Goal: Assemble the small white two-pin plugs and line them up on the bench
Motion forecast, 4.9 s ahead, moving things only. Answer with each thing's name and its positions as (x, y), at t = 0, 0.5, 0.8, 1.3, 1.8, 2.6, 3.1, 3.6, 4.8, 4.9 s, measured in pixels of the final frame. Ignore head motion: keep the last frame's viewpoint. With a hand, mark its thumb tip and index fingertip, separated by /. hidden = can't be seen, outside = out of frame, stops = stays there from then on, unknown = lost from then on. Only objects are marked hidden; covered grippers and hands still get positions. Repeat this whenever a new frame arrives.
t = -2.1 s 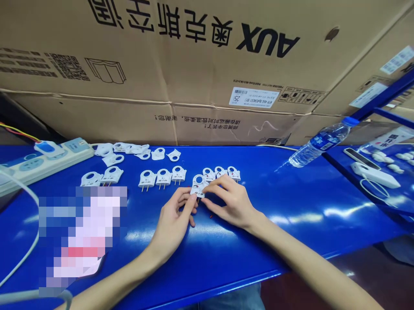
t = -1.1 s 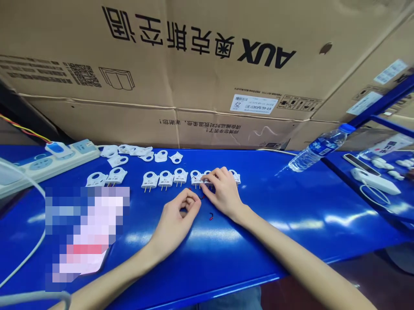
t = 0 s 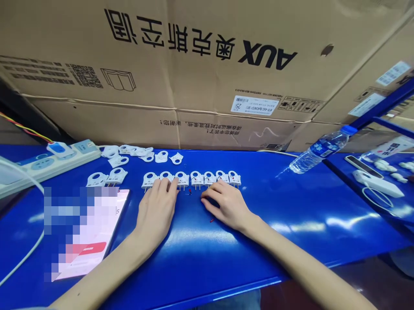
white two-pin plug: (182, 179) (186, 181) (200, 188) (205, 195) (204, 196) (200, 189) (181, 179) (184, 180) stops
white two-pin plug: (166, 177) (166, 177) (166, 177) (166, 177) (166, 177) (166, 177) (166, 177) (166, 177) (174, 176) (185, 187)
short red and black wire: (201, 200) (205, 189) (207, 186) (206, 189) (204, 194) hidden hidden hidden hidden hidden
short red and black wire: (212, 220) (212, 220) (212, 220) (212, 220) (212, 220) (212, 220) (212, 220) (212, 220) (211, 207) (210, 195)
left hand: (175, 190)/(178, 181) (182, 191)/(183, 186) (194, 201)/(200, 194) (197, 205)/(204, 195) (197, 205)/(204, 197) (193, 197)/(196, 191) (178, 186)/(179, 182) (174, 189)/(180, 180) (176, 190)/(181, 182) (182, 194)/(189, 186)
right hand: (203, 198)/(202, 198) (208, 190)/(205, 191) (209, 187)/(207, 187) (209, 189)/(207, 191) (206, 193)/(205, 193) (212, 190)/(205, 186) (211, 193)/(205, 193) (209, 198)/(203, 195) (214, 209)/(214, 212) (214, 200)/(214, 203)

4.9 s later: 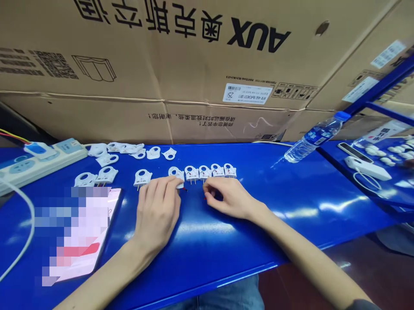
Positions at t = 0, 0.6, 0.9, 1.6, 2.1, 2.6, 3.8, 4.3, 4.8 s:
white two-pin plug: (177, 183) (206, 201) (206, 201) (207, 203) (206, 201) (198, 189) (164, 176) stops
white two-pin plug: (142, 177) (142, 177) (142, 177) (142, 177) (142, 177) (142, 177) (145, 176) (165, 166) (202, 195)
short red and black wire: (204, 189) (204, 182) (201, 190) (202, 200) (202, 197) hidden hidden hidden hidden
short red and black wire: (185, 190) (185, 190) (185, 190) (185, 190) (185, 190) hidden (192, 201) (199, 187) (203, 181)
left hand: (175, 190)/(181, 181) (198, 207)/(199, 200) (197, 207)/(201, 203) (200, 208)/(204, 205) (200, 208)/(202, 209) (193, 200)/(196, 194) (144, 185)/(144, 181) (166, 181)/(167, 170) (197, 207)/(203, 200)
right hand: (209, 194)/(208, 197) (208, 182)/(205, 182) (203, 191)/(202, 192) (202, 198)/(201, 199) (204, 193)/(201, 195) (208, 184)/(205, 186) (196, 201)/(193, 200) (205, 186)/(200, 188) (208, 183)/(203, 183)

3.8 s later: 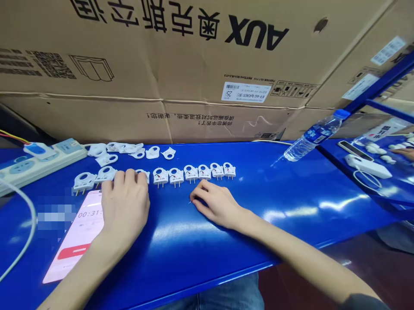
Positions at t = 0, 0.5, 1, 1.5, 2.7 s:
white two-pin plug: (143, 176) (163, 165) (199, 194) (197, 194) (195, 199)
short red and black wire: (191, 201) (198, 186) (201, 180) (195, 192) hidden
left hand: (143, 185)/(142, 181) (164, 180)/(165, 169) (195, 206)/(201, 199) (194, 201)/(191, 198) (193, 207)/(195, 206)
right hand: (195, 200)/(192, 200) (203, 186)/(199, 187) (206, 182)/(201, 182) (199, 193)/(193, 193) (202, 191)/(195, 190)

